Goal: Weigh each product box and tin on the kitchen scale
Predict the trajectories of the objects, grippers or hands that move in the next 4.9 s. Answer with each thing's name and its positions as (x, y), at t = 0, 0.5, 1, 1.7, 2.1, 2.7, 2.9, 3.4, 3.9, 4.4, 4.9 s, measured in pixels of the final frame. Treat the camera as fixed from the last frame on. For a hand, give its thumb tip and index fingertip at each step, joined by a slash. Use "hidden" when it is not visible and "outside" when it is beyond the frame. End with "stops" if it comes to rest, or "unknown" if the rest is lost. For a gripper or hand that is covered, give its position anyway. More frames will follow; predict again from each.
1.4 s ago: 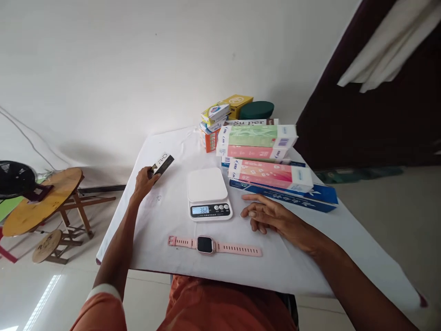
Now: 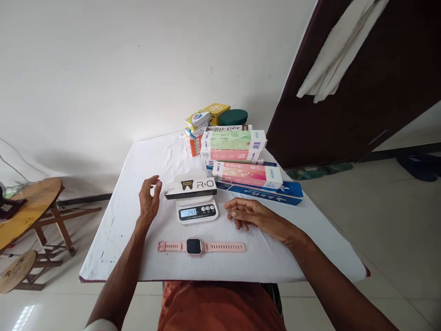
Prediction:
black and white R&O toothpaste box: (191, 188) (191, 187) (240, 167) (242, 163) stops
green and white toothpaste box: (233, 141) (233, 141) (233, 141) (233, 141) (233, 141) (232, 125) (198, 142) (189, 190) stops
left hand: (159, 183)/(159, 178) (179, 196)/(178, 185) (228, 173)/(224, 161) (162, 191)/(159, 186) (210, 153)/(205, 135) (223, 137)/(212, 124) (190, 156)/(179, 139) (184, 196)/(180, 184) (157, 182)/(155, 176) (160, 183)/(158, 177) (159, 183)/(161, 178)
right hand: (230, 211)/(224, 210) (233, 212)/(227, 208) (234, 213)/(229, 209) (232, 212)/(226, 210) (231, 212)/(227, 211) (234, 214)/(229, 211) (233, 213)/(228, 211) (231, 210)/(226, 209) (231, 212)/(223, 207) (220, 209)/(213, 199) (216, 208)/(210, 200)

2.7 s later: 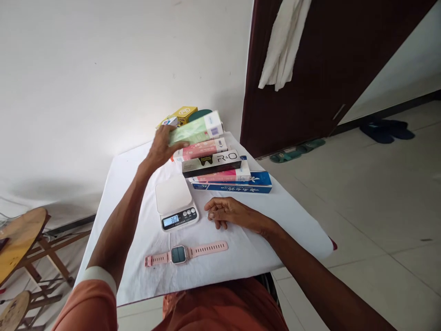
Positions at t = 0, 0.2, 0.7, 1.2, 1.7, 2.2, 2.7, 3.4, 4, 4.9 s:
green and white toothpaste box: (193, 131) (160, 153) (167, 199) (165, 197) (165, 197) (165, 197) (165, 197) (136, 188) (129, 165) (124, 164)
left hand: (188, 143)/(177, 132) (155, 168)/(144, 153) (164, 206)/(159, 194) (133, 197)/(133, 191) (137, 198)/(138, 191) (136, 198)/(141, 191) (154, 206)/(141, 188) (134, 200)/(129, 188) (130, 170)/(125, 165) (204, 171)/(200, 160)
right hand: (208, 217)/(206, 213) (207, 215)/(205, 213) (206, 213)/(204, 212) (205, 215)/(202, 210) (196, 213)/(192, 203) (193, 213)/(189, 205) (194, 209)/(196, 207) (193, 207)/(198, 209) (195, 195)/(198, 202) (194, 207)/(199, 206)

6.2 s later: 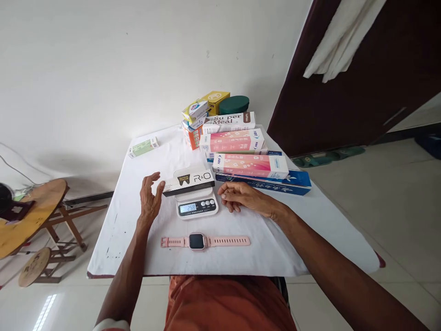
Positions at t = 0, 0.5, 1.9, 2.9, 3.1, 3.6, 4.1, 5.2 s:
pink and white toothpaste box: (250, 165) (250, 165) (250, 165) (216, 160) (191, 180) (186, 185) (186, 185) (170, 168)
black and white R&O toothpaste box: (188, 182) (193, 183) (141, 152) stops
left hand: (163, 181)/(161, 174) (182, 190)/(182, 177) (155, 149)/(151, 139) (209, 175)/(202, 157) (185, 190)/(180, 177) (151, 170)/(153, 166) (145, 173)/(155, 169) (166, 177)/(161, 165)

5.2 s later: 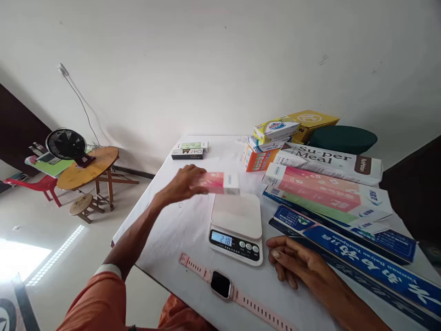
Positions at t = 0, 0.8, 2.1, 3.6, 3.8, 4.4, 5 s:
pink and white toothpaste box: (216, 182) (192, 137) stops
blue toothpaste box: (355, 262) (355, 262) (287, 210) (236, 212) (215, 177) (189, 145) (188, 146)
left hand: (209, 191)/(208, 175) (206, 135)/(201, 125) (253, 220)/(259, 192) (225, 217)/(231, 201) (205, 184)/(208, 169) (185, 148)/(188, 142) (260, 168)/(265, 150)
right hand: (272, 247)/(266, 247) (277, 244)/(274, 246) (274, 256)/(274, 253) (283, 245)/(279, 246) (281, 243)/(279, 245) (284, 242)/(281, 245) (288, 249)/(288, 250)

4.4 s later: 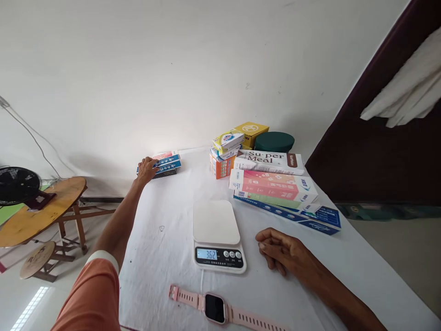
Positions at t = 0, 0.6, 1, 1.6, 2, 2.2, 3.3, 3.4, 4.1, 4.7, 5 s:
pink and white toothpaste box: (271, 185) (271, 185) (272, 182) (228, 213) (217, 229) (211, 228) (210, 218) (188, 200) (163, 157) (158, 160) (158, 160)
green and white toothpaste box: (276, 201) (276, 201) (276, 201) (276, 201) (276, 201) (276, 201) (276, 201) (276, 201) (276, 201) (277, 191) (271, 187)
left hand: (158, 169)/(159, 163) (224, 178)/(224, 162) (258, 190)/(253, 172) (215, 224)/(207, 200) (205, 237)/(198, 210) (176, 215)/(179, 206) (205, 230)/(201, 212) (186, 209)/(181, 194) (166, 160)/(158, 148) (266, 205)/(265, 182) (262, 203)/(258, 180)
right hand: (258, 243)/(257, 246) (261, 250)/(262, 250) (261, 251)/(262, 250) (259, 254)/(260, 251) (258, 249)/(257, 249) (257, 247)/(256, 247) (257, 245)/(255, 247) (257, 243)/(255, 247) (257, 241)/(257, 246) (262, 253)/(263, 251) (263, 253)/(264, 252)

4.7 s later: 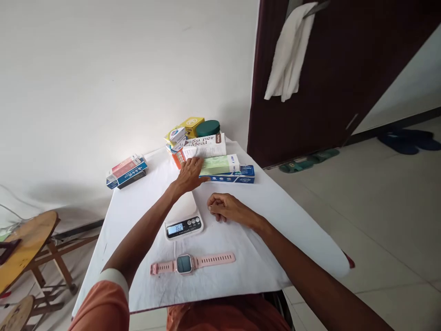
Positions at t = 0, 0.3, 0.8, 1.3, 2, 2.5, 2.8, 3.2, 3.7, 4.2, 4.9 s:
green and white toothpaste box: (215, 165) (213, 164) (193, 186) (176, 205) (176, 205) (179, 203) (145, 189) (137, 183) stops
blue toothpaste box: (227, 177) (227, 177) (227, 177) (227, 177) (227, 177) (227, 177) (227, 177) (227, 177) (227, 177) (228, 174) (177, 199)
left hand: (211, 178)/(207, 162) (209, 178)/(204, 162) (183, 200)/(178, 186) (168, 212)/(161, 194) (147, 205)/(149, 201) (175, 215)/(170, 199) (141, 198)/(137, 188) (133, 191)/(132, 184) (196, 174)/(198, 162) (217, 182)/(221, 171) (172, 210)/(168, 198)

